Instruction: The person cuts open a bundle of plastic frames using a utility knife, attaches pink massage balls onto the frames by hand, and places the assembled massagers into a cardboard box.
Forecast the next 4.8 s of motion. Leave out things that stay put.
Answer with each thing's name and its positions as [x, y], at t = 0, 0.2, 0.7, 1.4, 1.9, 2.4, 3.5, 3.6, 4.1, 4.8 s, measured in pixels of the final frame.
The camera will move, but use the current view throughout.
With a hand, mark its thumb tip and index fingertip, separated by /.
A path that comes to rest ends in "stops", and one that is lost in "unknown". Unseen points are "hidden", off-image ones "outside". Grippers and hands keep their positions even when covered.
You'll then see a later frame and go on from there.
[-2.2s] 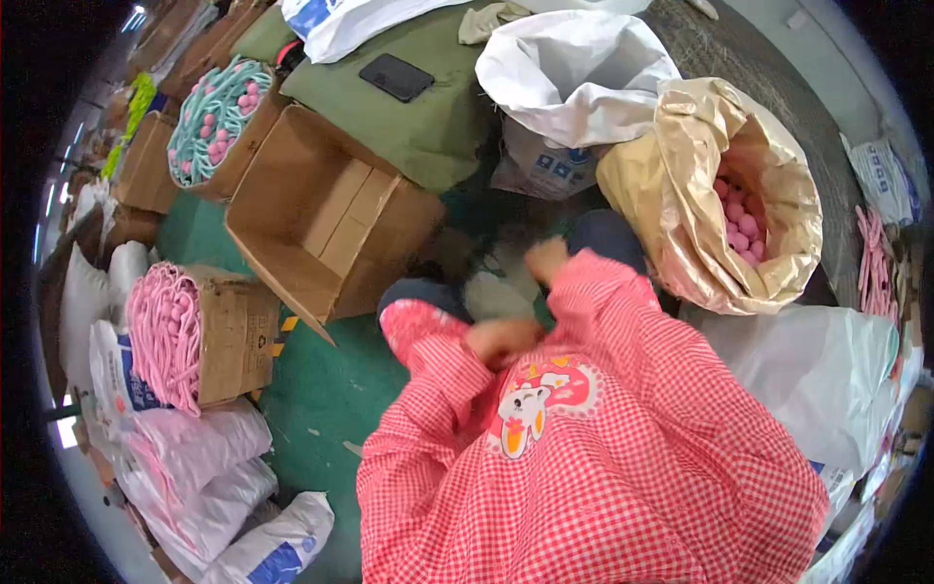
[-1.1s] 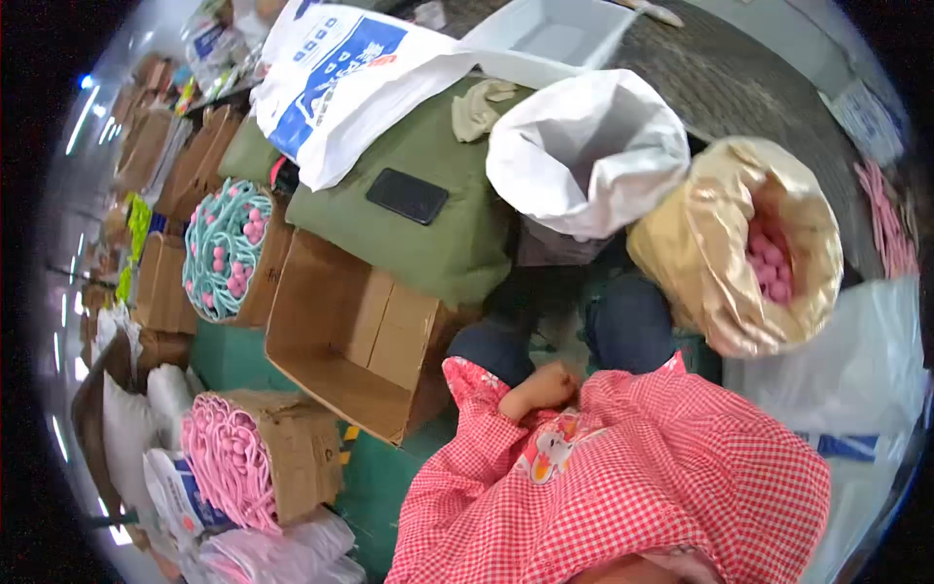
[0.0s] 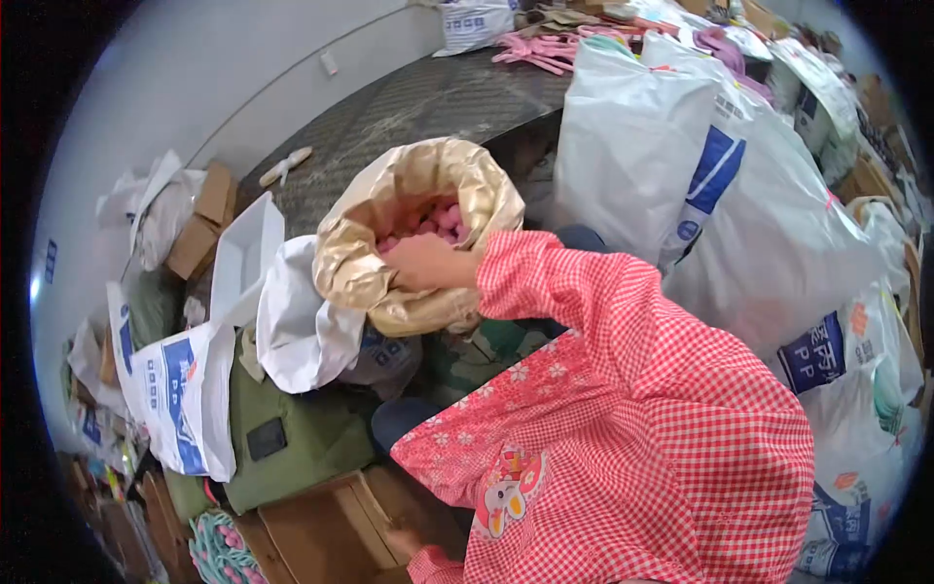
empty open cardboard box: [333, 533] [351, 542] [322, 541] stops
empty white sack with blue print: [182, 397] [182, 397] [182, 397] [182, 397] [154, 366] [237, 392] [583, 0] [663, 5] [869, 124] [830, 140]
left hand: [387, 516]/[393, 517] [385, 512]/[370, 518] [338, 390]/[324, 383] [212, 386]/[204, 387] [127, 393]/[119, 390] [253, 507]/[259, 510] [303, 379]/[292, 346] [309, 370]/[295, 339] [314, 342]/[309, 311] [360, 316]/[366, 301]
right hand: [402, 277]/[404, 267] [403, 290]/[404, 274] [545, 63]/[549, 49] [383, 91]/[389, 82] [283, 202]/[295, 200] [210, 307]/[238, 318] outside [779, 7]/outside [852, 144]/[867, 162] [681, 56]/[686, 65]

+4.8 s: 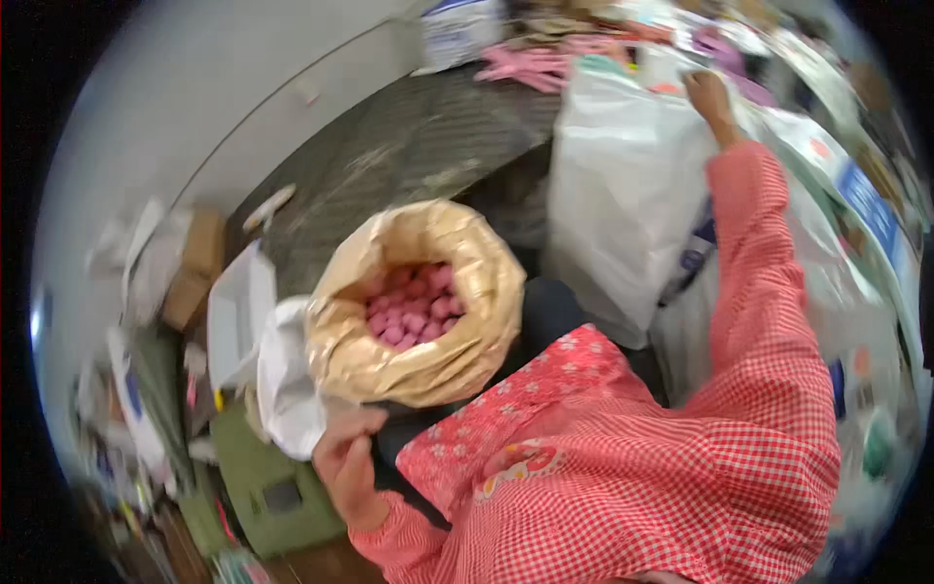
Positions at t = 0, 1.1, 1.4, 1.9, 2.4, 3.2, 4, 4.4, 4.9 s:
yellow utility knife: [219, 399] [219, 399] [219, 399] [213, 393] [218, 404] [238, 248] [691, 137] [664, 133] [598, 105]
white sack of mint frames: [628, 190] [354, 295] [340, 299] [371, 261] [439, 226] [599, 188] [612, 197] stops
red tie string: [668, 89] [668, 89] [668, 89] [668, 89] [668, 89] [668, 89] [585, 154] [579, 152] [574, 152]
left hand: [361, 443]/[364, 426] [233, 413]/[227, 415] [220, 405]/[215, 413] [221, 396]/[210, 397] [226, 400]/[227, 404] [241, 286]/[240, 265] [597, 156]/[593, 138] [592, 146]/[591, 144] [584, 153]/[575, 138]
right hand: [688, 77]/[693, 86] [596, 184]/[620, 167] [560, 236]/[588, 214] [535, 227]/[553, 204] [567, 182]/[585, 162] [570, 191]/[581, 152] [692, 151]/[670, 145] [662, 152]/[653, 150] [586, 138]/[591, 126]

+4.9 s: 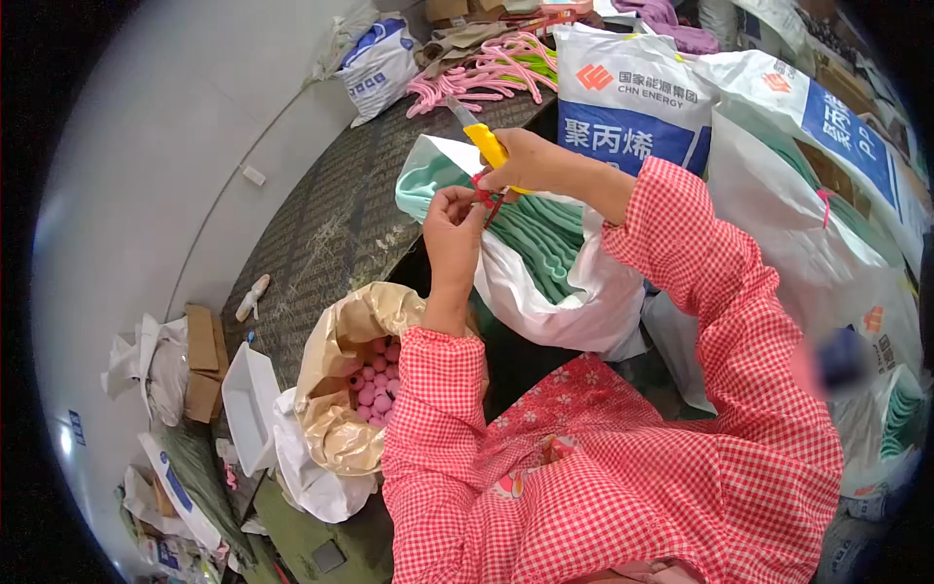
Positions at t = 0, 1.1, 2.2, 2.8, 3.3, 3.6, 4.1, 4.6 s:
yellow utility knife: [486, 143] [486, 145] [520, 187] [491, 147] [492, 147] [496, 142] [515, 146] [505, 134]
left hand: [485, 204]/[472, 191] [457, 188]/[465, 188] [470, 201]/[470, 200] [484, 209]/[472, 201] [479, 207]/[471, 199] [490, 188]/[489, 190] [452, 185]/[457, 185] [439, 184]/[446, 183]
right hand: [481, 188]/[487, 168] [475, 188]/[486, 174] [527, 209]/[537, 201] [495, 181]/[500, 167] [478, 185]/[488, 175] [482, 179]/[495, 169] [486, 176]/[505, 167] [488, 164]/[500, 159]

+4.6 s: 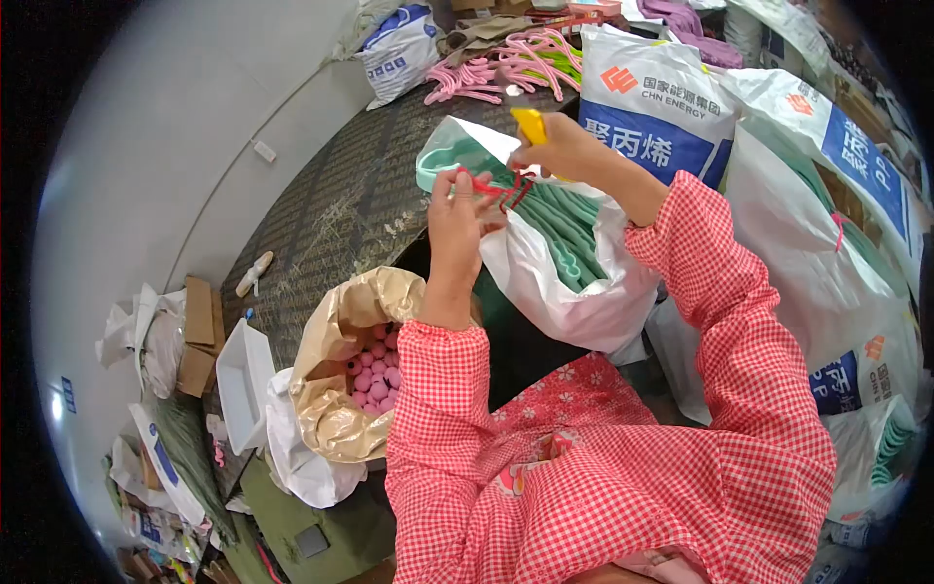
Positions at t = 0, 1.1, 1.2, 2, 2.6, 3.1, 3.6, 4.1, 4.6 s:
brown paper sack of pink balls: [358, 365] [358, 365] [358, 365] [358, 365] [358, 365] [358, 365] [358, 365] [358, 365] [388, 371]
yellow utility knife: [530, 127] [563, 205] [520, 278] [425, 470] [249, 450] stops
red tie string: [496, 188] [414, 384] [364, 450] hidden hidden hidden hidden hidden hidden
left hand: [459, 172]/[467, 171] [426, 398]/[442, 388] [377, 459]/[390, 451] [356, 506]/[364, 497] [242, 515]/[238, 514] [440, 581]/[438, 580] [465, 550]/[466, 550] [356, 489]/[338, 480] [339, 383]/[294, 376]
right hand: [511, 156]/[523, 152] [434, 321]/[440, 314] [405, 389]/[410, 387] [351, 491]/[357, 489] [422, 470]/[434, 478] [466, 495]/[466, 488] [472, 505]/[474, 494] [435, 503]/[432, 494] [379, 317]/[396, 293]

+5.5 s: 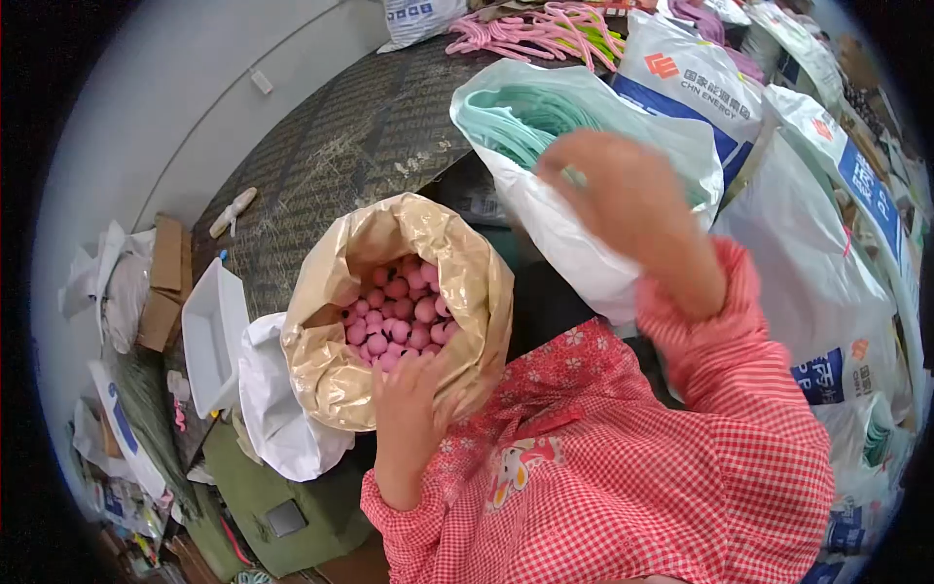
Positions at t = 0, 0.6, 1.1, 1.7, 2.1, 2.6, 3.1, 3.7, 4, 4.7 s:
mint plastic massager frame: hidden [544, 83] [381, 283] [324, 426] [328, 408] [343, 393] [345, 395] [365, 383] [384, 384] [376, 382]
pink massage ball: hidden hidden hidden hidden hidden [342, 312] [346, 378] [361, 384] [395, 387] [345, 389]
left hand: [457, 395]/[443, 362] [488, 375]/[483, 343] [303, 428]/[310, 336] [277, 481]/[278, 464] [284, 454]/[286, 438] [291, 430]/[294, 416] [304, 428]/[306, 402] [324, 417]/[331, 399] [354, 414]/[360, 401] [317, 415]/[325, 398]
right hand: [546, 190]/[557, 176] [565, 116]/[581, 100] [424, 363]/[424, 344] [375, 323]/[383, 322] [393, 337]/[398, 325] [344, 342]/[336, 314] [354, 376]/[334, 358] [357, 373]/[356, 367] [398, 385]/[386, 369] [378, 362]/[356, 349]

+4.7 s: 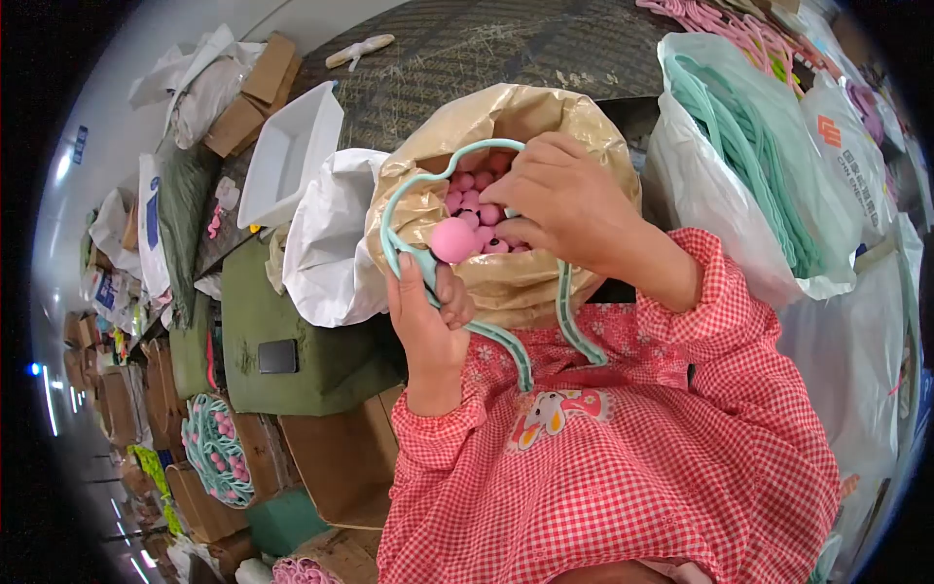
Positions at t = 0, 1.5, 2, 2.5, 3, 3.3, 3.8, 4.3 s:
mint plastic massager frame: [493, 248] [589, 204] [573, 222] [560, 232] [561, 240] [544, 244] [539, 231] [529, 245]
pink massage ball: [454, 239] [569, 170] [528, 190] [505, 198] [507, 227] [504, 256] [512, 252] [506, 275]
pink massage ball: hidden hidden [446, 182] [501, 227] [458, 208] [476, 202] [526, 225] [522, 247]
left hand: [403, 255]/[418, 241] [575, 159]/[603, 169] [415, 185]/[442, 165] [549, 256]/[476, 204] [477, 224]/[440, 191] [495, 217]/[455, 172] [547, 245]/[526, 199] [542, 266]/[532, 225]
right hand: [506, 229]/[497, 202] [659, 139]/[636, 155] [584, 171]/[580, 164] [543, 214]/[543, 181] [547, 240]/[548, 208] [553, 211]/[546, 203] [575, 195]/[573, 210] [566, 206]/[557, 209]

